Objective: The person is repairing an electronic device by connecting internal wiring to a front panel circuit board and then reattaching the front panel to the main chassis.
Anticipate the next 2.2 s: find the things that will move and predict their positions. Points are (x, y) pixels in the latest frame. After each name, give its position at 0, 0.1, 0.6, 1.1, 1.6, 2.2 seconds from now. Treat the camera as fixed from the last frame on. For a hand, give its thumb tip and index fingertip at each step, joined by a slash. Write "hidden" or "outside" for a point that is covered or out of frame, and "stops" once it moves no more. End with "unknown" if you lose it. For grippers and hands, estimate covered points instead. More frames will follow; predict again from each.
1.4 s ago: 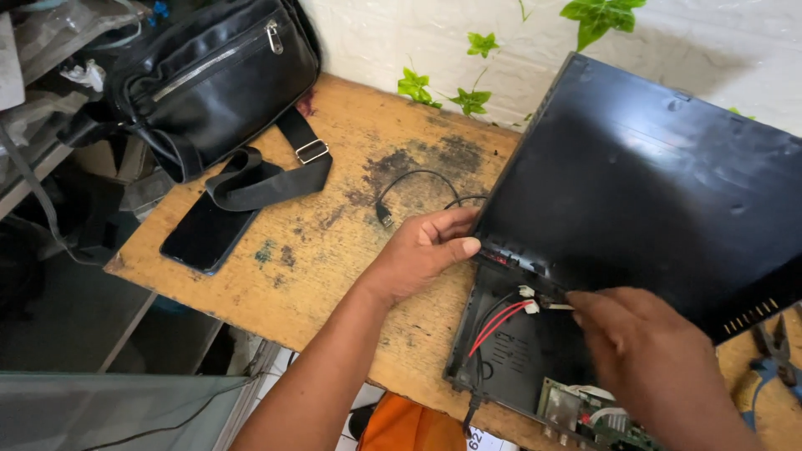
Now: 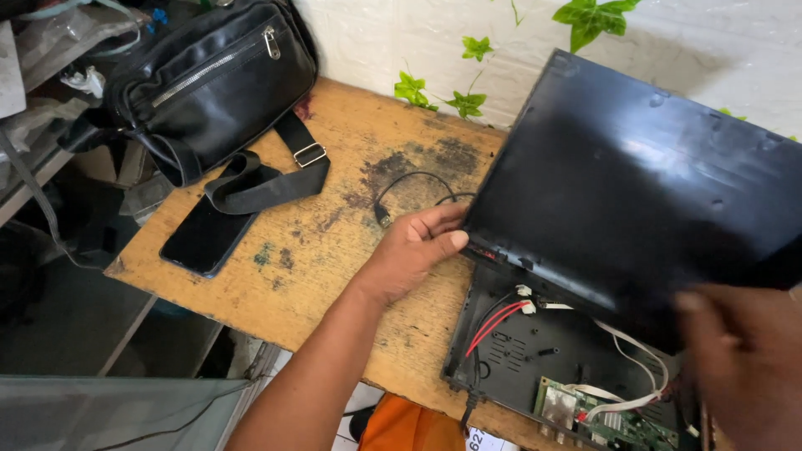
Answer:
black device top cover with front panel: (639, 194) (635, 191) (635, 174) (627, 191) (654, 223) (701, 206)
left hand: (464, 239)/(471, 203) (463, 236)/(470, 203) (480, 218)/(482, 193) (498, 221)/(489, 191) (514, 211)/(519, 158) (562, 157)/(541, 135)
right hand: (687, 303)/(687, 297) (743, 305)/(757, 293) (718, 274)/(710, 292) (726, 276)/(705, 265) (790, 291)/(774, 250) outside

